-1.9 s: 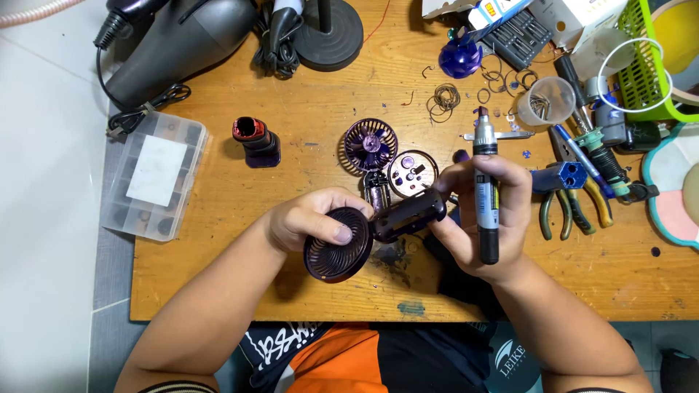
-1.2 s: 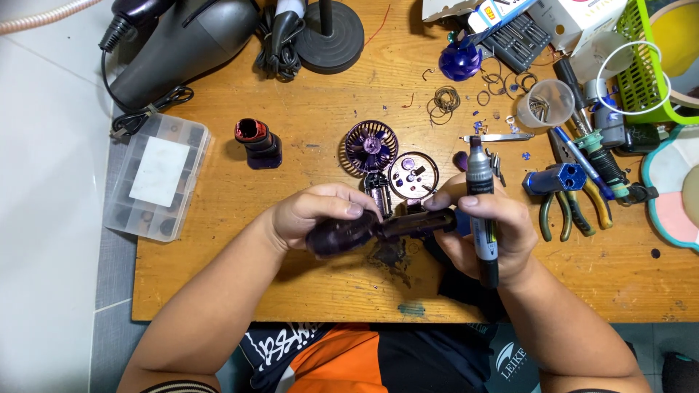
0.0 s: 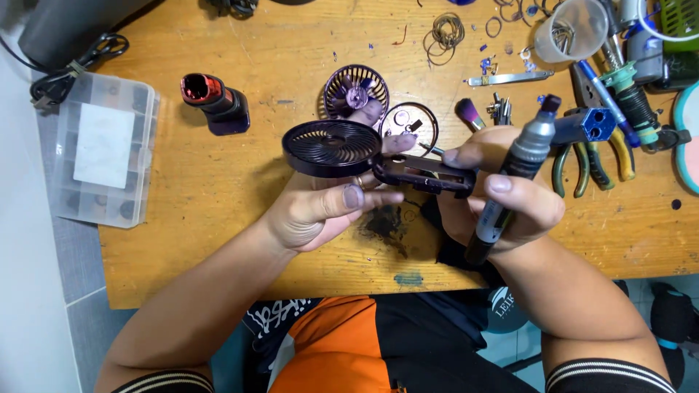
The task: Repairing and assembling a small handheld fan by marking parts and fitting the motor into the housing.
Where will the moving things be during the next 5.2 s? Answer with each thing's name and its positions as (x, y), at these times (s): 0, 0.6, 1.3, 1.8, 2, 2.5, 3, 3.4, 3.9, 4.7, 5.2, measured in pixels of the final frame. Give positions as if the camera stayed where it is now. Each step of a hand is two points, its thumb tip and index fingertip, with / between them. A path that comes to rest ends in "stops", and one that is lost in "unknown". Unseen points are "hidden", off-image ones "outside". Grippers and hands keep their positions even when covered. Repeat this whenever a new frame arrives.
purple fan housing half with spiral grille: (371, 162) (355, 151) (311, 118) (312, 118) (315, 120) (318, 118) (318, 121) (317, 122) (317, 122) (321, 130) (319, 133)
black and silver marker pen: (513, 182) (480, 168) (518, 206) (513, 183) (517, 192) (516, 175) (505, 195) (528, 176) (517, 185) (532, 194) (537, 180)
left hand: (362, 198)/(377, 113) (310, 158)/(344, 90) (265, 132)/(289, 67) (271, 133)/(291, 70) (277, 139)/(293, 69) (288, 140)/(291, 66) (292, 148)/(291, 67) (294, 145)/(293, 66) (290, 143)/(291, 70) (272, 141)/(307, 76) (261, 141)/(315, 78)
right hand: (466, 182)/(494, 188) (424, 172)/(461, 175) (472, 205)/(475, 151) (472, 180)/(483, 132) (471, 192)/(476, 146) (474, 166)/(478, 118) (462, 192)/(463, 148) (487, 168)/(488, 127) (478, 178)/(475, 140) (492, 199)/(474, 156) (491, 180)/(477, 147)

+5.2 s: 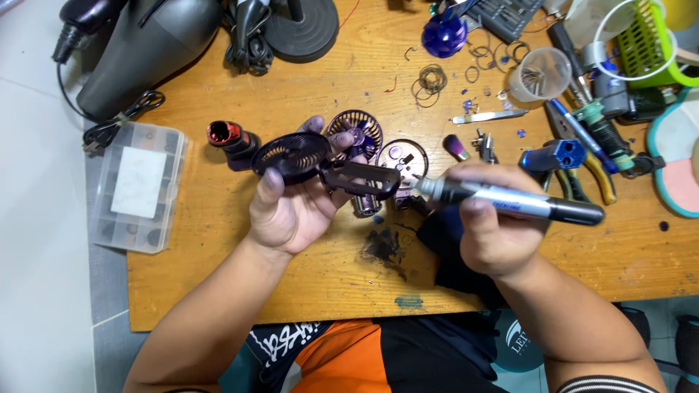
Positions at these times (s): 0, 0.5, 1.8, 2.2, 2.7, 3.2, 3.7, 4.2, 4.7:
purple fan housing half with spiral grille: (322, 167) (326, 165) (322, 168) (319, 157) (309, 160) (321, 166) (319, 171) (322, 174) (318, 170)
black and silver marker pen: (508, 201) (506, 195) (516, 217) (492, 225) (467, 238) (461, 247) (466, 241) (471, 238) (473, 238)
left hand: (274, 174)/(320, 122) (282, 172)/(322, 124) (269, 165)/(316, 130) (281, 145)/(324, 121) (253, 121)/(309, 112) (271, 131)/(324, 115) (268, 131)/(328, 116) (274, 133)/(332, 117) (268, 130)/(318, 115)
right hand: (468, 202)/(457, 175) (468, 191)/(462, 167) (483, 217)/(467, 183) (455, 227)/(447, 190) (434, 245)/(427, 209) (428, 257)/(423, 214) (431, 248)/(426, 209) (437, 243)/(428, 208) (439, 241)/(431, 207)

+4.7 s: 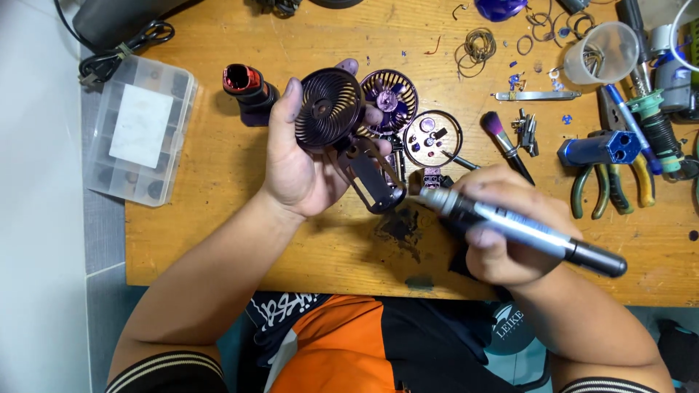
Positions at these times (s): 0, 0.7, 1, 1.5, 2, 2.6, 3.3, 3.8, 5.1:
purple fan housing half with spiral grille: (344, 135) (344, 138) (343, 140) (343, 132) (339, 144) (345, 176) (360, 168) (359, 169) (355, 162)
black and silver marker pen: (518, 230) (508, 229) (507, 228) (517, 227) (520, 244) (466, 259) (470, 235) (459, 254) (466, 235)
left hand: (295, 82)/(351, 72) (296, 86)/(357, 70) (299, 86)/(359, 71) (294, 84)/(348, 62) (305, 95)/(359, 71) (328, 134)/(396, 112) (365, 122)/(396, 131) (372, 128)/(400, 140) (352, 115)/(391, 115)
right hand: (478, 230)/(471, 191) (467, 232)/(456, 193) (471, 236)/(458, 194) (474, 227)/(470, 186) (475, 254)/(460, 212) (424, 278)/(411, 235) (424, 243)/(416, 207) (408, 266)/(399, 230) (415, 244)/(412, 205)

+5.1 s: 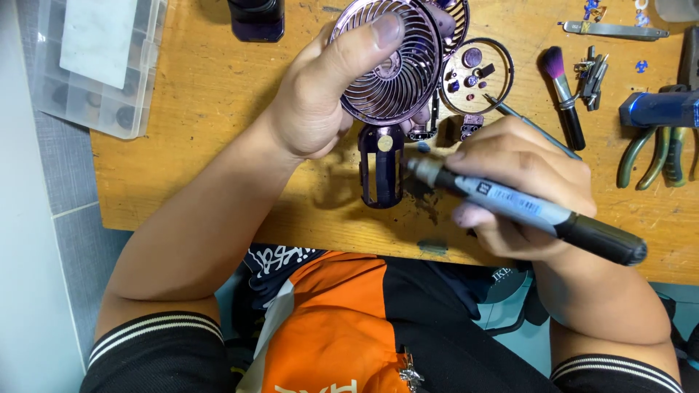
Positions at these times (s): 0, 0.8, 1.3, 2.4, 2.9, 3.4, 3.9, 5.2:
purple fan housing half with spiral grille: (387, 100) (373, 79) (368, 74) (361, 67) (357, 67) (354, 64) (354, 64) (364, 54)
black and silver marker pen: (522, 209) (521, 240) (518, 236) (546, 209) (525, 223) (552, 215) (540, 226) (580, 192)
left hand: (395, 28)/(443, 36) outside/(411, 52) outside/(405, 44) outside (346, 1)/outside (335, 1)/outside (323, 0)/(378, 9) outside
right hand: (453, 213)/(452, 164) (450, 234)/(450, 205) (441, 239)/(444, 197) (476, 193)/(481, 150) (454, 212)/(465, 166) (481, 193)/(490, 154) (467, 211)/(475, 179) (514, 185)/(513, 136)

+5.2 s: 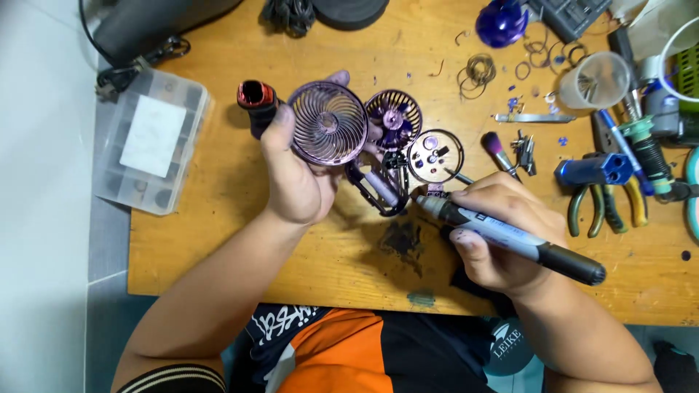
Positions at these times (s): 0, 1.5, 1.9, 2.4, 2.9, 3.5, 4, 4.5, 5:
purple fan housing half with spiral grille: (345, 147) (361, 157) (360, 156) (362, 160) (364, 161) (359, 161) (367, 159) stops
black and silver marker pen: (508, 237) (458, 249) (471, 254) (461, 251) (444, 258) (439, 271) (437, 261) (449, 259) (443, 260)
left hand: (286, 109)/(347, 78) (375, 133)/(366, 131) (372, 129)/(368, 118) (383, 143)/(364, 151) (385, 152)/(367, 159) (377, 141)/(365, 142) (377, 139)/(363, 151) (372, 135)/(365, 134) (374, 136)/(366, 132)
right hand: (459, 234)/(457, 199) (414, 251)/(417, 218) (420, 252)/(430, 221) (417, 250)/(423, 220) (405, 254)/(409, 224) (397, 268)/(397, 239) (403, 257)/(398, 226) (417, 264)/(408, 240) (406, 257)/(401, 232)

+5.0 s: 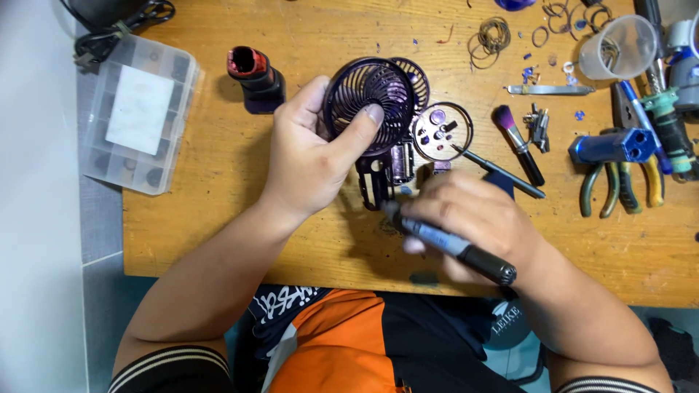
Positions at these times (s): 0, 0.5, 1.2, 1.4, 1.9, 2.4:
purple fan housing half with spiral grille: (371, 131) (370, 126) (347, 156) (349, 148) (333, 152) (333, 152)
black and silver marker pen: (449, 242) (525, 200) (551, 156) (539, 149) (528, 145) (532, 144)
left hand: (377, 109)/(368, 105) (370, 105)/(372, 91) (349, 132)/(345, 127) (352, 134)/(336, 111) (315, 181)/(300, 134) (418, 162)/(379, 169)
right hand: (410, 240)/(405, 214) (497, 201)/(500, 172) (512, 167)/(546, 138) (505, 154)/(530, 128) (494, 149)/(516, 126) (504, 139)/(517, 122)

